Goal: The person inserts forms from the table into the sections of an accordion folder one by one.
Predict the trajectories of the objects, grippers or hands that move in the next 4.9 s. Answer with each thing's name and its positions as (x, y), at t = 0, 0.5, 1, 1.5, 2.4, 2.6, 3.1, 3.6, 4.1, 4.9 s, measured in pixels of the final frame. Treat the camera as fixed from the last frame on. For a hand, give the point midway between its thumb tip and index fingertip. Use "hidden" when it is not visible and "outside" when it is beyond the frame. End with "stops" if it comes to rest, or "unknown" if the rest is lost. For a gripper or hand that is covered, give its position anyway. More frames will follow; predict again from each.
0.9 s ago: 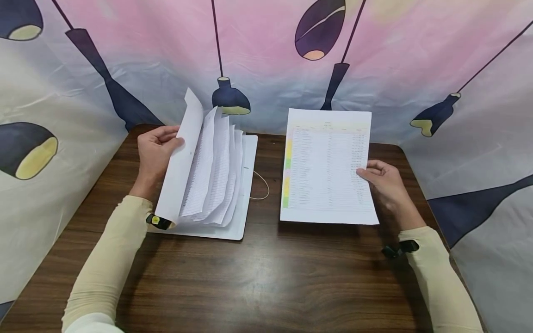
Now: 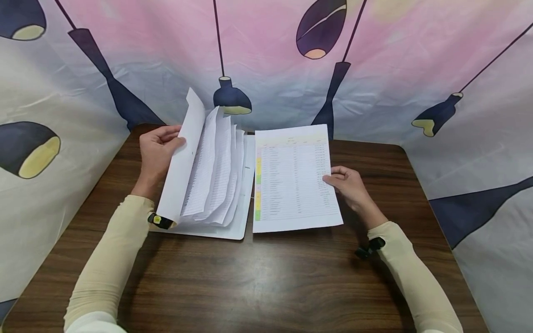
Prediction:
printed form with yellow and green margin: (294, 179) (287, 181) (282, 179) (278, 181) (266, 178) (263, 178) (258, 180) (255, 180) (253, 179) (248, 179)
right hand: (318, 175) (310, 175) (304, 172) (299, 172) (288, 172) (285, 173) (276, 178) (267, 177) (261, 177) (246, 177)

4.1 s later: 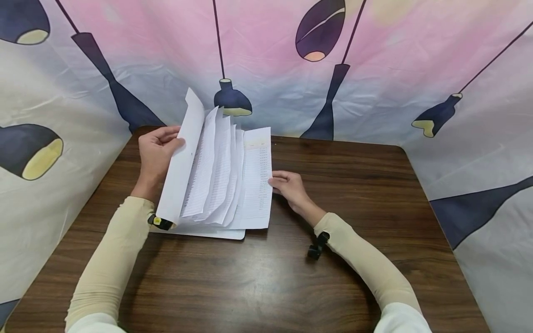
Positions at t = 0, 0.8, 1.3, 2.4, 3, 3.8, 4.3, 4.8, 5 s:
accordion folder with yellow cartoon cover: (205, 177) (206, 177) (208, 177) (207, 178) (210, 179) (209, 182) (210, 186) stops
left hand: (174, 132) (175, 132) (177, 132) (177, 133) (184, 134) (195, 139) (211, 145) (229, 158) (234, 162)
right hand: (261, 178) (246, 178) (239, 176) (236, 177) (247, 182) (240, 198) (240, 198) unknown

